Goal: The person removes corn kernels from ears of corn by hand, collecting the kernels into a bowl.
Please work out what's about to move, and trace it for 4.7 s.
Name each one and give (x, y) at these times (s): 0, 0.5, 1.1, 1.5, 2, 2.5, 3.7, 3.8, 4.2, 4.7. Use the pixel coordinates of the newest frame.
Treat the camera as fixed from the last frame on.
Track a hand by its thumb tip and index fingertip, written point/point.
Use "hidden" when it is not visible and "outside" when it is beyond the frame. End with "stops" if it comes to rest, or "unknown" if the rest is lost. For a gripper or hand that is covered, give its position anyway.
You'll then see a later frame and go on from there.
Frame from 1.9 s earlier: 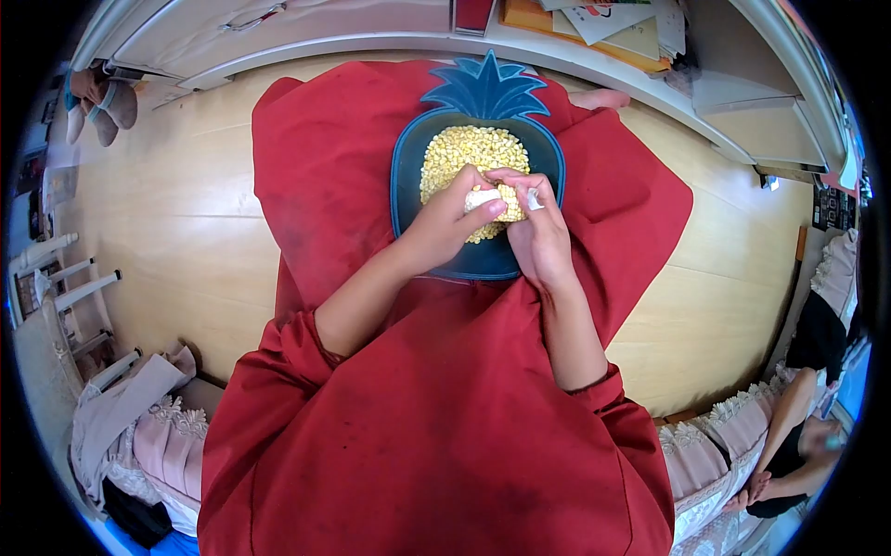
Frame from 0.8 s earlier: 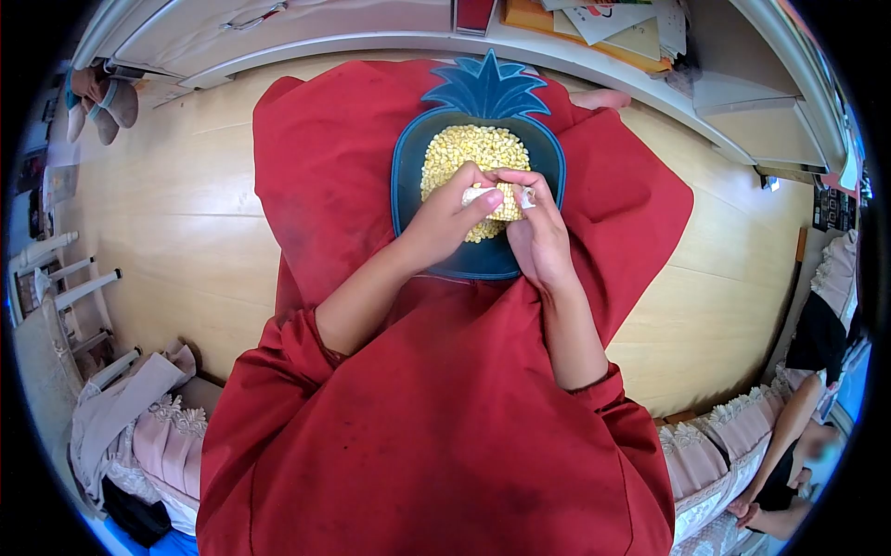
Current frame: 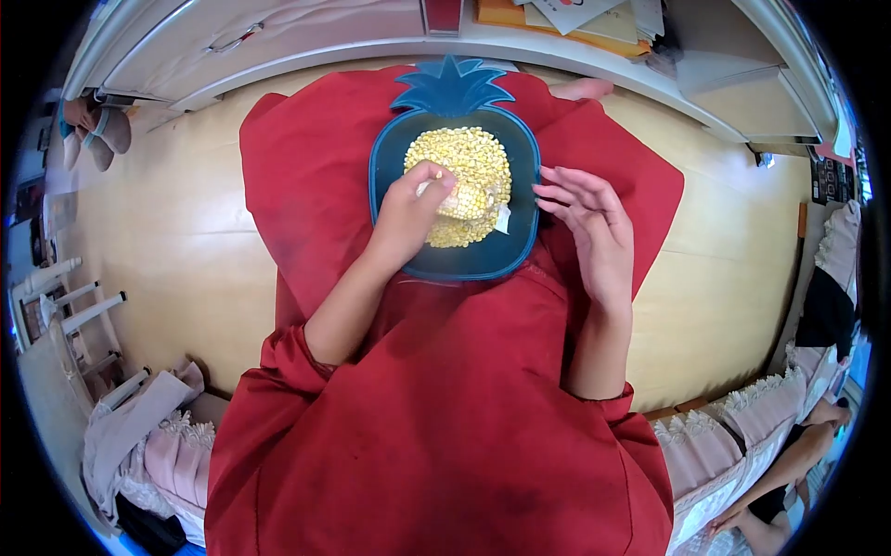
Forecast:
teal pineapple-shaped bowl: (454, 182) (445, 180) (437, 173) (444, 184) (444, 184) (444, 184) (401, 190) (405, 194) stops
partly shelled ear of corn: (459, 199) (446, 201) (430, 202) (434, 183) (437, 182) (424, 173) (384, 189) (384, 194) stops
left hand: (444, 180)/(451, 188) (442, 182)/(437, 197) (426, 176)/(427, 190) (409, 159)/(425, 178) (419, 163)/(427, 171) (433, 174)/(427, 158) (353, 180)/(374, 178) (350, 186)/(369, 182) (350, 184)/(369, 180) (357, 183)/(374, 177)
right hand: (583, 205)/(565, 169) (542, 226)/(523, 191) (529, 189)/(514, 161) (516, 213)/(512, 204) (518, 212)/(517, 210) (515, 208)/(515, 206) (504, 193)/(479, 158) (511, 188)/(495, 166) (460, 288)/(458, 255) (546, 219)/(535, 209)

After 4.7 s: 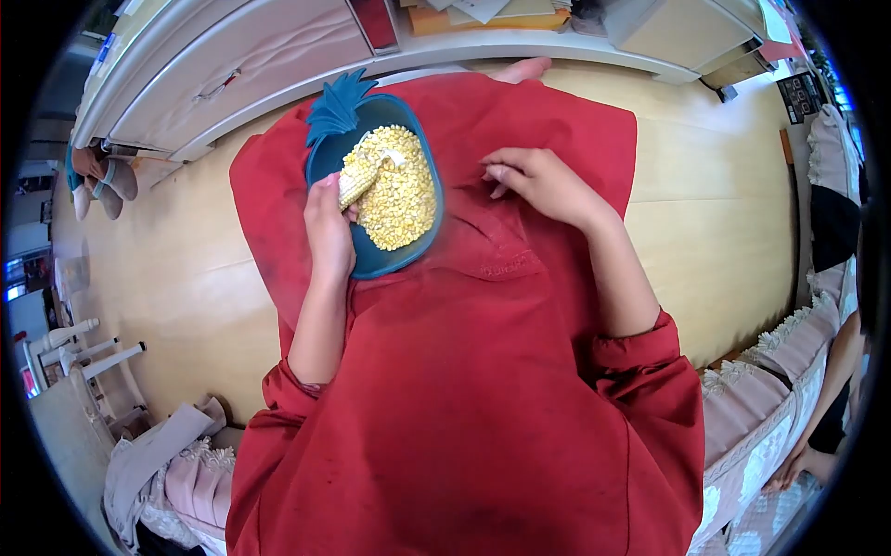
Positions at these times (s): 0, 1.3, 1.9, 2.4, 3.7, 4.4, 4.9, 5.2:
teal pineapple-shaped bowl: (374, 178) (497, 134) (441, 156) (421, 173) stops
partly shelled ear of corn: (356, 179) (418, 173) (418, 173) (418, 173) (385, 178) (393, 182) stops
left hand: (329, 178)/(344, 173) (382, 194)/(367, 190) (371, 193)/(369, 197) (404, 165)/(400, 147) (415, 173)/(410, 171) (418, 179)/(407, 175) (417, 181)/(411, 175) (424, 190)/(408, 176)
right hand: (491, 167)/(485, 167) (572, 173)/(559, 159) (507, 202)/(494, 179) (486, 197)/(473, 185) (439, 157)/(437, 160) (443, 164)/(445, 169) stops

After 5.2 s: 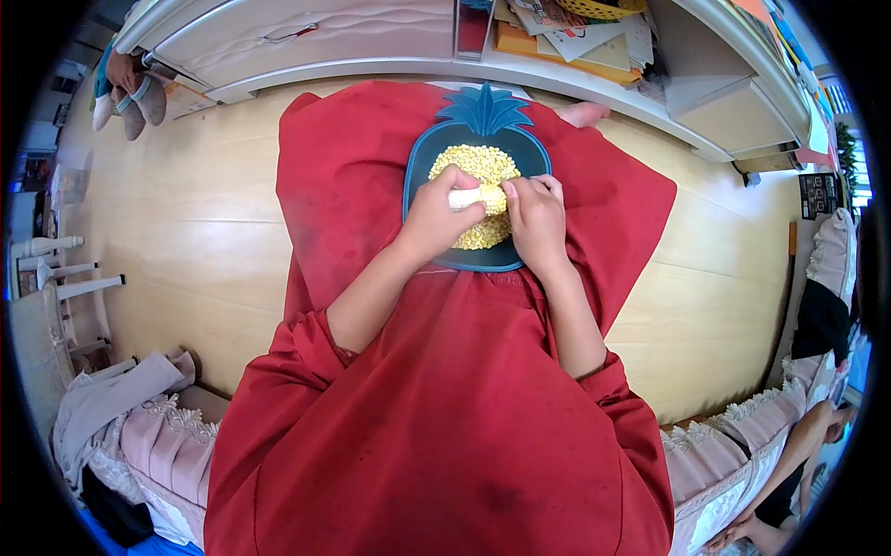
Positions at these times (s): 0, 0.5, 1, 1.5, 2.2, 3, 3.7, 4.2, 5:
left hand: (483, 205)/(469, 186) (488, 209)/(471, 189) (491, 203)/(478, 195) (485, 201)/(476, 195) (485, 196)/(476, 191) (486, 197)/(491, 177) (489, 211)/(499, 176) (488, 200)/(496, 181) (481, 197)/(496, 188)

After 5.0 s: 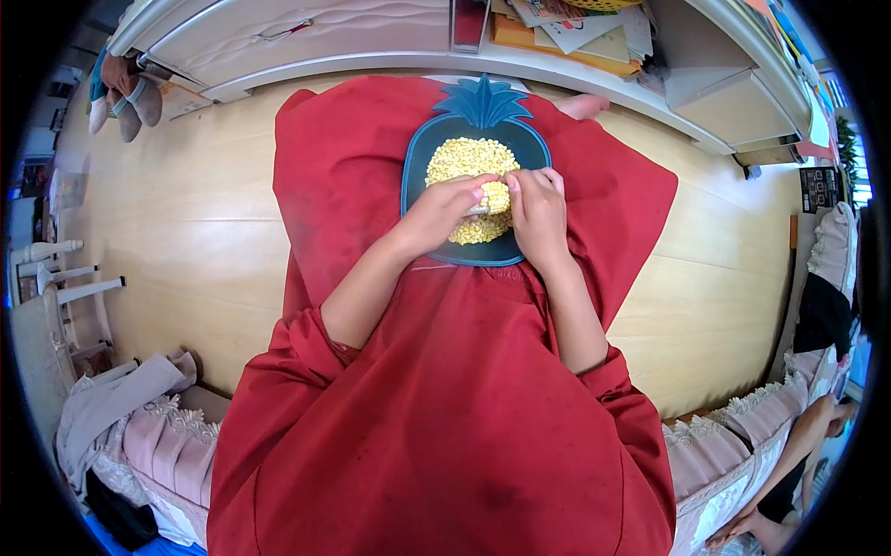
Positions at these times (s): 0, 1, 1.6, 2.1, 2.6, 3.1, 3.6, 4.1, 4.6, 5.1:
left hand: (479, 191)/(495, 181) (491, 195)/(500, 176) (490, 200)/(501, 178) (478, 191)/(496, 176) (492, 208)/(496, 173) (476, 189)/(499, 188) (480, 176)/(497, 184) (487, 194)/(496, 176) stops

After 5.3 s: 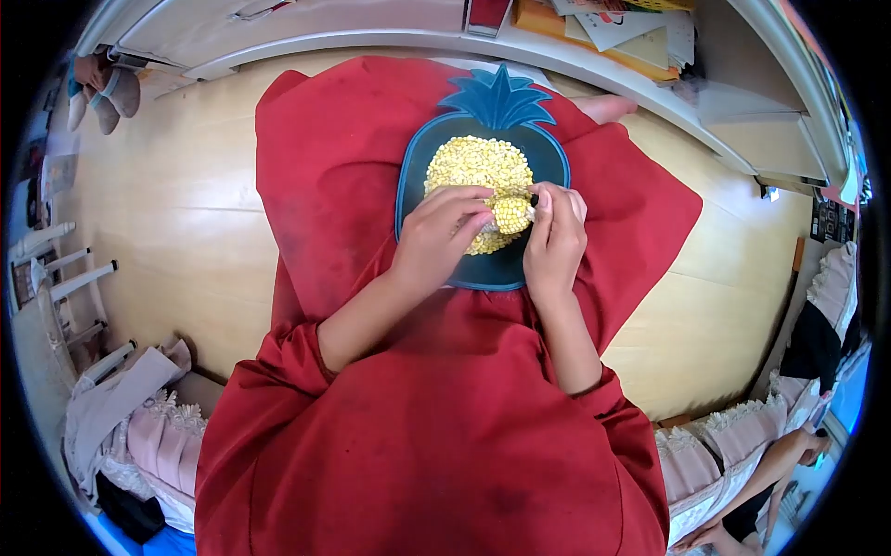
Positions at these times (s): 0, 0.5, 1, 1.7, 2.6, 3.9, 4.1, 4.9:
partly shelled ear of corn: (507, 215) (506, 220) (501, 206) (501, 206) (490, 225) (486, 226) (489, 225) (493, 222)
left hand: (484, 219)/(482, 209) (440, 129)/(436, 141) unknown
right hand: (545, 196)/(536, 192) (546, 198)/(540, 192) (542, 183)/(534, 182) (549, 177)/(541, 159) (530, 207)/(519, 174) (512, 220)/(494, 171) (513, 224)/(495, 170) (528, 202)/(498, 174)

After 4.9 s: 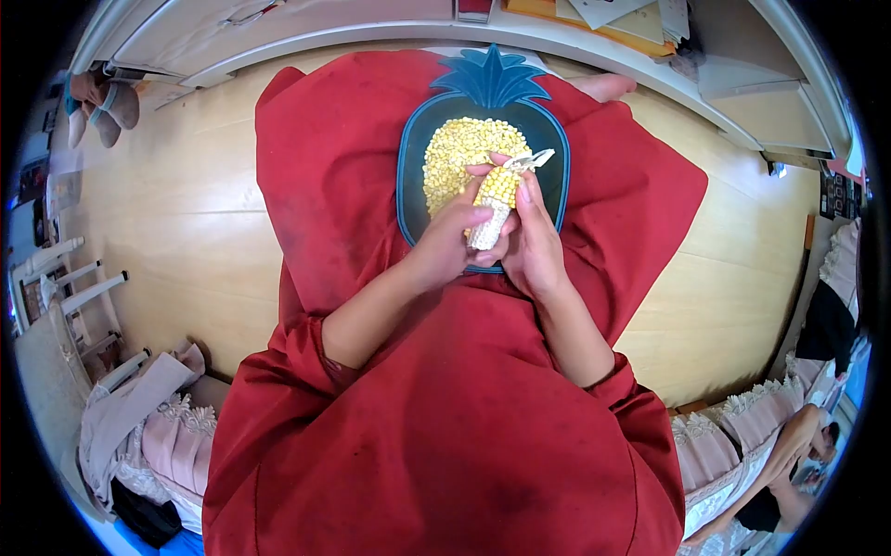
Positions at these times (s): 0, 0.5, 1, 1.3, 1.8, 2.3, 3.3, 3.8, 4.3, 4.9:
left hand: (486, 197)/(512, 179) (488, 197)/(508, 185) (487, 188)/(506, 172) (485, 190)/(508, 188) (494, 199)/(504, 207) (483, 181)/(505, 199) (489, 192)/(511, 178) (475, 174)/(502, 192) (481, 188)/(505, 190) (493, 193)/(507, 211)
right hand: (528, 182)/(496, 156) (518, 183)/(489, 160) (523, 180)/(491, 160) (519, 181)/(490, 160) (515, 182)/(491, 161) (516, 183)/(487, 163) (517, 185)/(494, 156) (489, 202)/(491, 164) (501, 209)/(490, 160) (510, 203)/(491, 162)

